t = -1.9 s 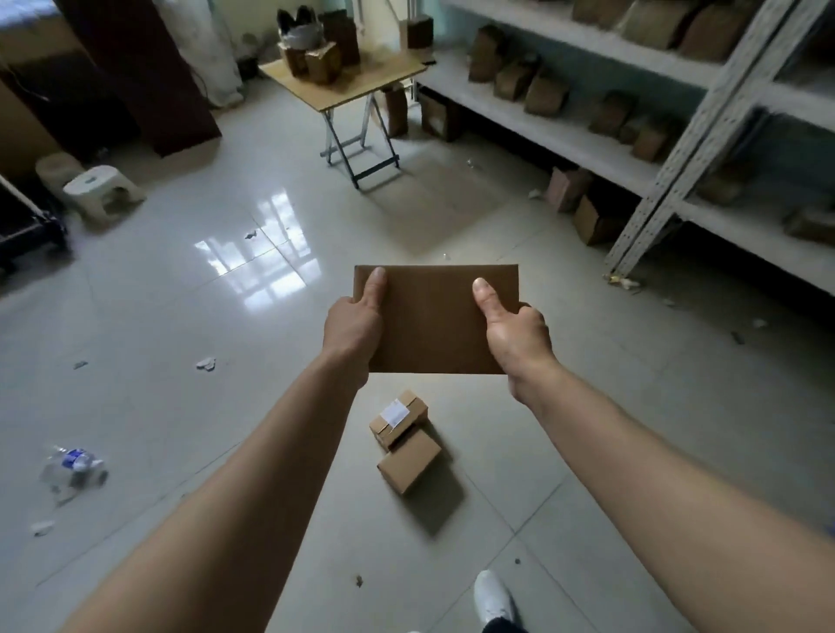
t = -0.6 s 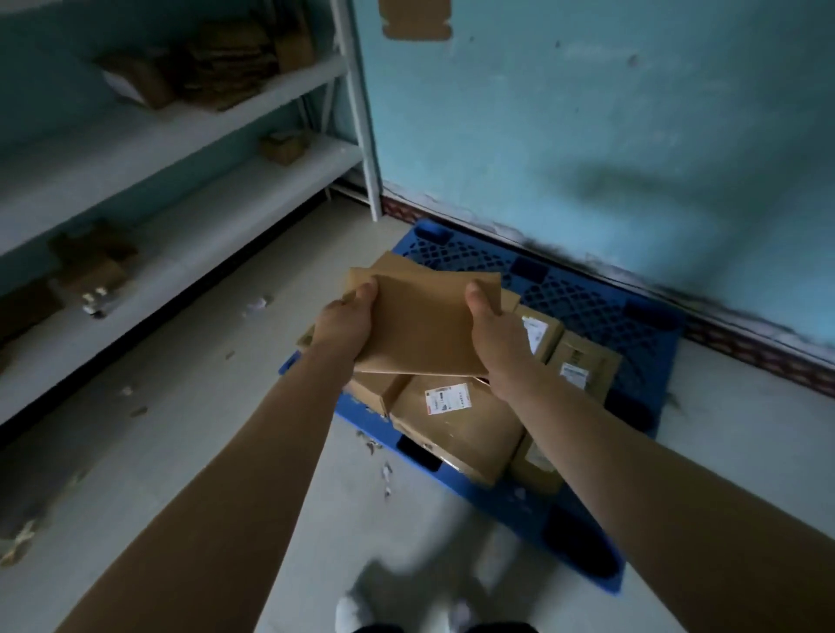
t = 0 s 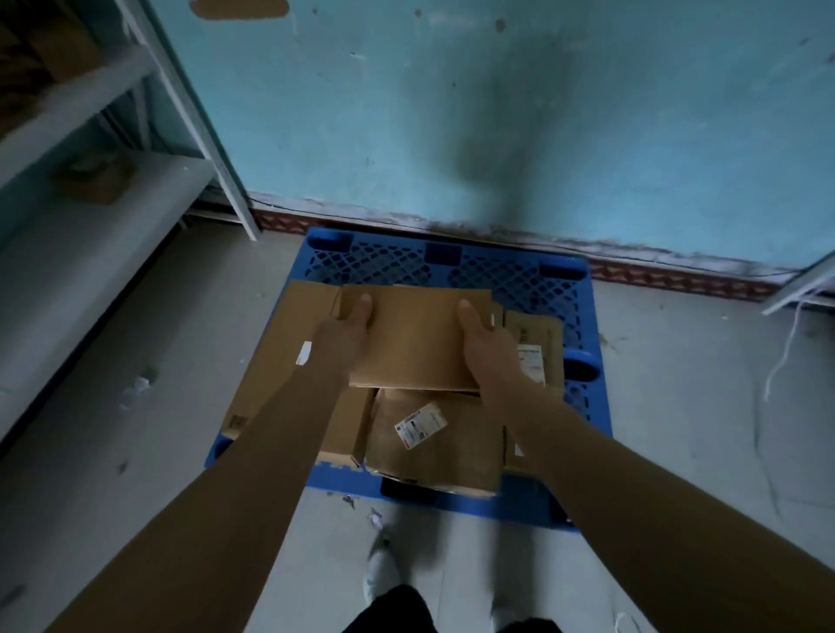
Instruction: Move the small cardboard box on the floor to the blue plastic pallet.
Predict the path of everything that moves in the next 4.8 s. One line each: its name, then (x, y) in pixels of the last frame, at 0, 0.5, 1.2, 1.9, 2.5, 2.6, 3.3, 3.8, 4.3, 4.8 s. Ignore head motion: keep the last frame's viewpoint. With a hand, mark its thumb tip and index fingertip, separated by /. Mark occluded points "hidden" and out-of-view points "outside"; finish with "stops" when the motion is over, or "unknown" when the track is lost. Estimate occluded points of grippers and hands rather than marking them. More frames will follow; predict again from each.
small cardboard box with side label: (414, 338) (400, 390) (405, 405) (402, 395) (401, 399) (401, 399) (401, 399) hidden hidden hidden
left hand: (365, 290)/(361, 314) (371, 358)/(369, 381) (385, 384)/(374, 391) (380, 364)/(369, 365) (345, 249)/(354, 267) (330, 216)/(338, 233) unknown
right hand: (466, 299)/(472, 321) (433, 363)/(438, 378) (422, 392)/(425, 403) (425, 376)/(430, 390) (400, 247)/(395, 272) (385, 208)/(386, 237) outside unknown

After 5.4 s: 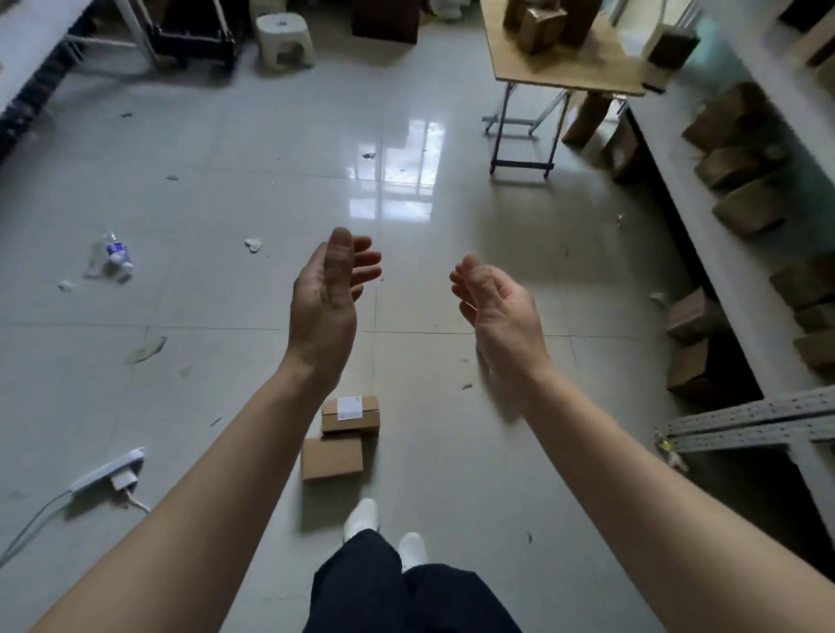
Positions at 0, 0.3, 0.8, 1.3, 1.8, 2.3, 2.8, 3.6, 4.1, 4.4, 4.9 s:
small cardboard box with creased flap: (504, 351) (504, 351) (504, 351) (504, 351) (504, 351) (525, 336) (619, 253) outside outside hidden hidden
left hand: (336, 233)/(376, 241) (517, 162)/(544, 185) (616, 195)/(626, 214) (565, 259)/(562, 273) (523, 318)/(505, 322) (528, 304)/(517, 314) (609, 217)/(605, 227) outside outside unknown
right hand: (460, 255)/(444, 271) (636, 213)/(603, 234) (683, 237)/(655, 270) (606, 296)/(591, 318) (543, 349)/(535, 364) (558, 332)/(546, 347) (656, 257)/(644, 269) outside outside unknown

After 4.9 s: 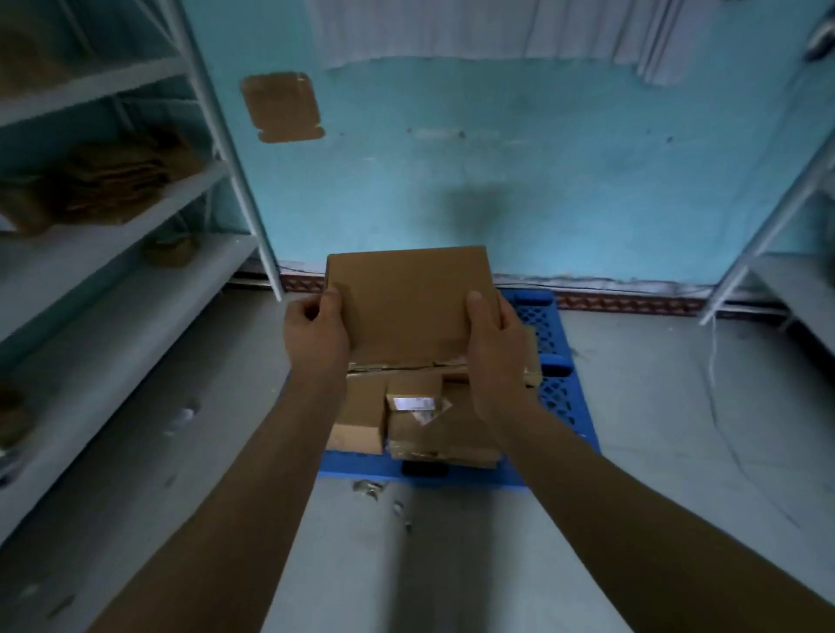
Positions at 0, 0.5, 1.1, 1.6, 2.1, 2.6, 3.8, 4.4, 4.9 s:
small cardboard box with creased flap: (410, 307) (509, 240) (511, 251) (490, 328) (479, 368) (477, 367) (462, 346) stops
left hand: (328, 286)/(331, 294) (457, 224)/(453, 231) (465, 256)/(464, 263) (456, 335)/(457, 336) (457, 373)/(449, 373) (454, 376)/(449, 371) (403, 355)/(387, 364) (400, 359)/(390, 371) unknown
right hand: (474, 292)/(469, 284) (560, 242)/(559, 240) (538, 255)/(540, 258) (511, 338)/(512, 338) (494, 377)/(497, 380) (492, 379)/(495, 381) (443, 350)/(442, 353) (448, 353)/(448, 355) unknown

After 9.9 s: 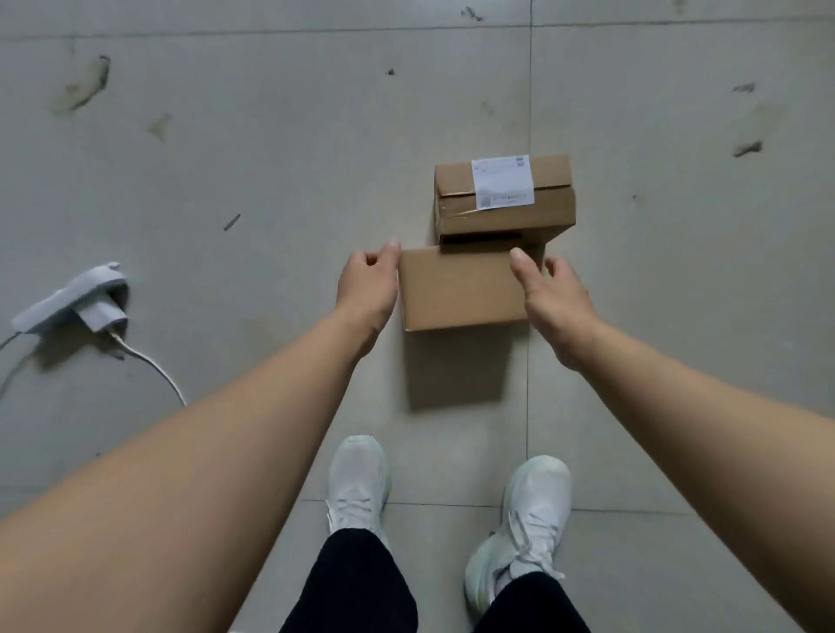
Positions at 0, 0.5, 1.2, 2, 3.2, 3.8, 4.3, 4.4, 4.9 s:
small plain cardboard box: (463, 287) (454, 290) hidden hidden hidden hidden hidden hidden outside
left hand: (392, 237)/(392, 256) (418, 262)/(413, 283) unknown
right hand: (513, 245)/(538, 251) (495, 255)/(514, 269) unknown

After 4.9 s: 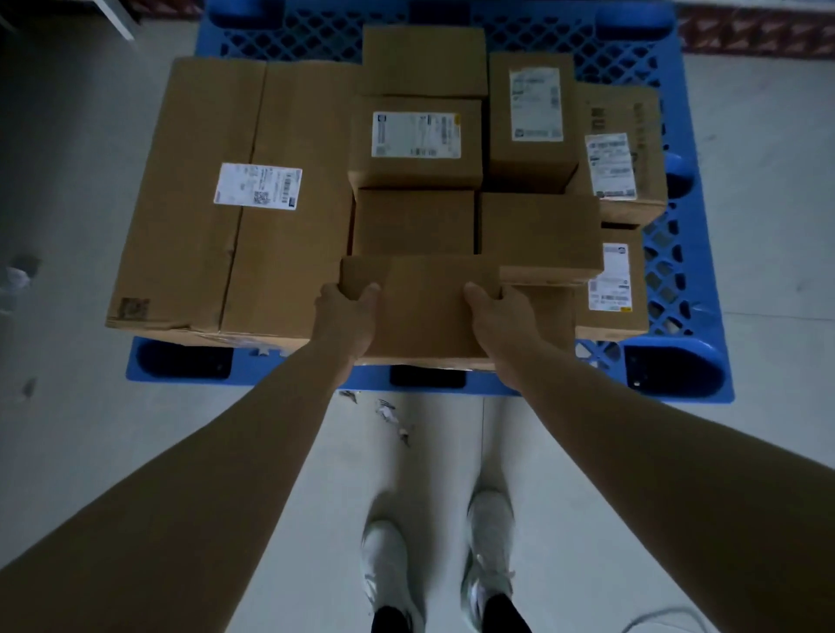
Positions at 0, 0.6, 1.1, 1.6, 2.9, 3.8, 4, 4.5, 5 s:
small plain cardboard box: (420, 308) (411, 307) (396, 309) (396, 309) hidden hidden hidden hidden hidden
left hand: (371, 278)/(345, 283) (374, 293)/(353, 283) (305, 225)/(299, 222) unknown
right hand: (467, 281)/(475, 288) (445, 299)/(452, 293) (428, 213)/(432, 223) unknown

